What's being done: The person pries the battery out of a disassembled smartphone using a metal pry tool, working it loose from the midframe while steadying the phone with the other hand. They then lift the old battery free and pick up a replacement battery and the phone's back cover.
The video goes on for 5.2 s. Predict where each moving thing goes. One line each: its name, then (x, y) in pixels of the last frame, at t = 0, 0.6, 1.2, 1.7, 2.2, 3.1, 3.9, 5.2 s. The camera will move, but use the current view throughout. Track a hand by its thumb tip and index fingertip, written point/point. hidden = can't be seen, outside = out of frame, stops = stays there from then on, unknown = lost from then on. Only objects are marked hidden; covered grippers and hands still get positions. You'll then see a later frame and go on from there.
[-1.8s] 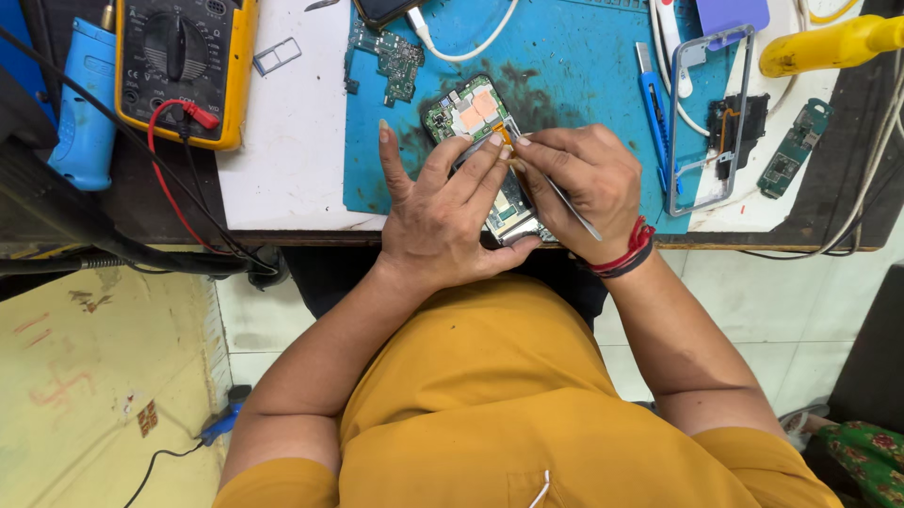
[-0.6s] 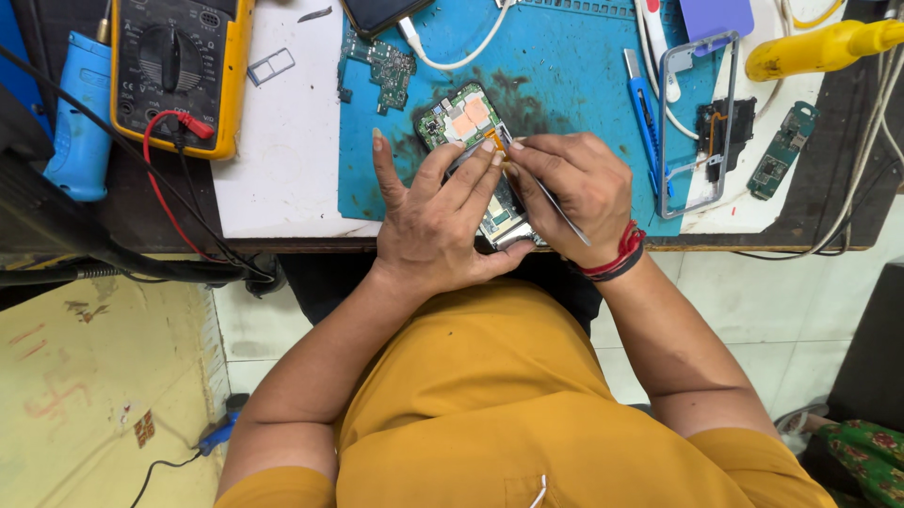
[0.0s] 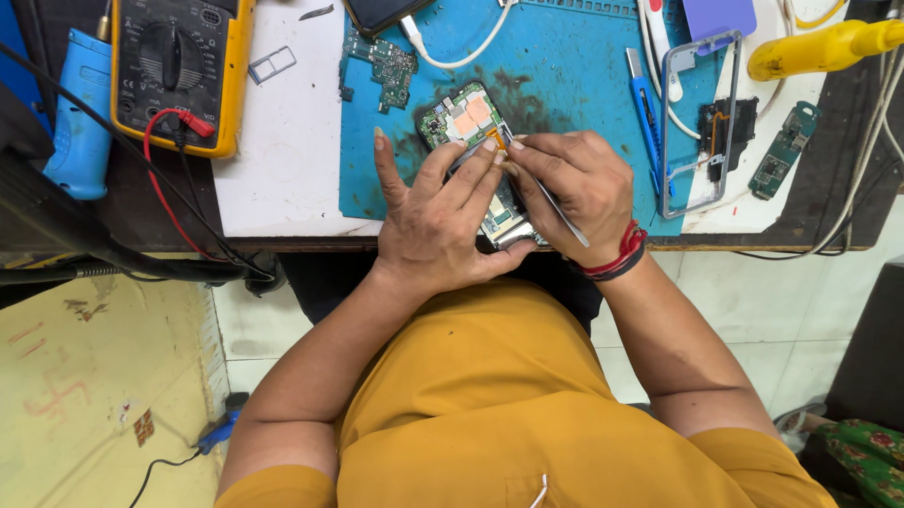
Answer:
disassembled smartphone with orange flex cable: (484, 164) (484, 163) (484, 163) (485, 162) (483, 163) (486, 165) (486, 166) (508, 159)
thin metal pry tool: (545, 190) (546, 194) (546, 197) (547, 193) (546, 189) (549, 196) (554, 195) (536, 208)
left hand: (534, 240)/(492, 158) (533, 241)/(491, 156) (535, 241)/(492, 155) (535, 239)/(494, 155) (533, 240)/(491, 158) (531, 241)/(493, 153) (534, 246)/(496, 154) (490, 207)/(455, 156)
right hand: (517, 165)/(515, 145) (513, 167)/(512, 152) (513, 169)/(513, 154) (514, 166)/(511, 150) (510, 165)/(509, 150) (517, 169)/(517, 158) (526, 168)/(528, 154) (504, 187)/(510, 175)

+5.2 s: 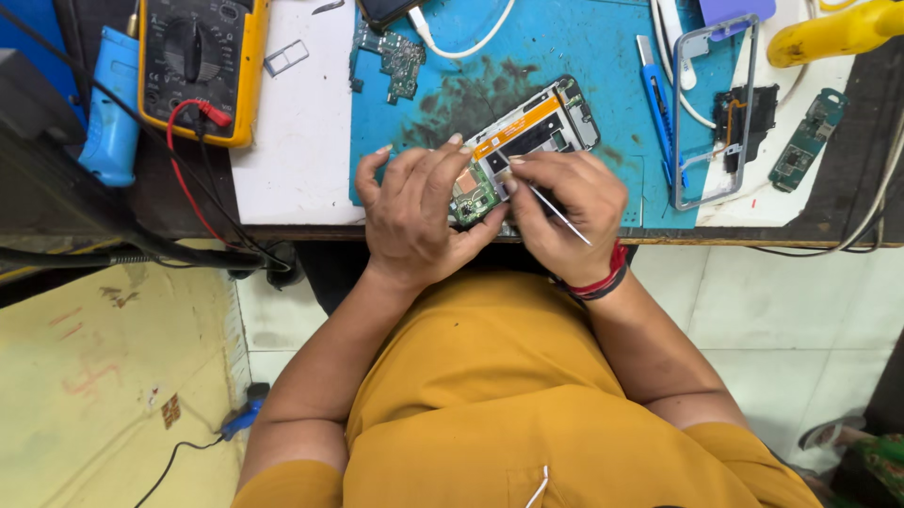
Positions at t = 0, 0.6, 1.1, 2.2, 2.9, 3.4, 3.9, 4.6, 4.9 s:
thin metal pry tool: (545, 200) (531, 205) (533, 203) (524, 203) (532, 195) (535, 195) stops
left hand: (500, 200)/(464, 149) (501, 208)/(474, 169) stops

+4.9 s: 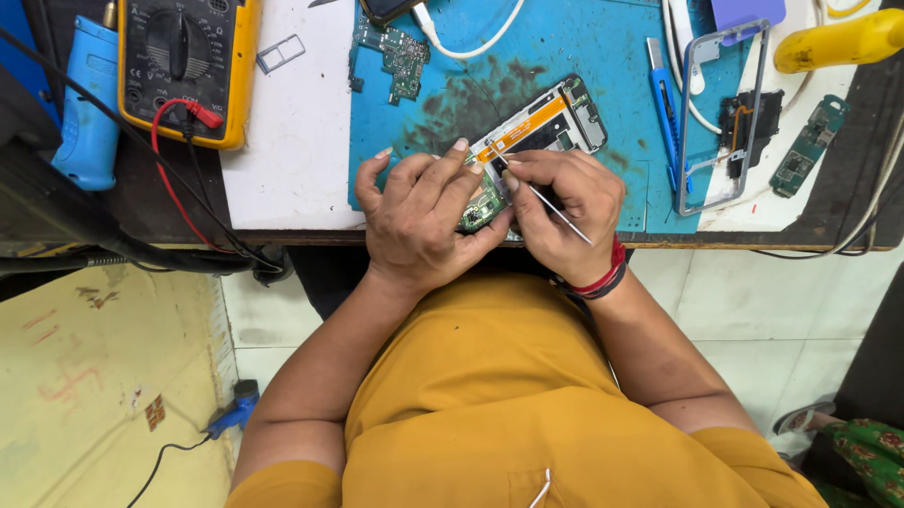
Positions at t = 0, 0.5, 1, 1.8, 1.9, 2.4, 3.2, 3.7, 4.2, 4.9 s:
thin metal pry tool: (542, 198) (558, 195) (549, 194) (559, 184) (568, 180) (576, 179) (577, 174) (631, 182) (625, 165) (568, 176)
left hand: (505, 204)/(473, 173) (507, 208)/(473, 172) (504, 206)/(474, 173) (507, 206)/(476, 170) (508, 207)/(476, 170) (507, 204)/(475, 163) (510, 199)/(462, 135) (430, 176)/(406, 197) (457, 179)/(423, 116) (516, 208)/(502, 145)
right hand: (513, 179)/(517, 171) (522, 169)/(530, 163) (516, 178)/(517, 169) (529, 162)/(532, 154) (538, 160)/(540, 151) (544, 154)/(545, 146) (547, 158)/(548, 150) (604, 166)/(606, 156) (601, 148)/(614, 130) (544, 155)/(552, 148)

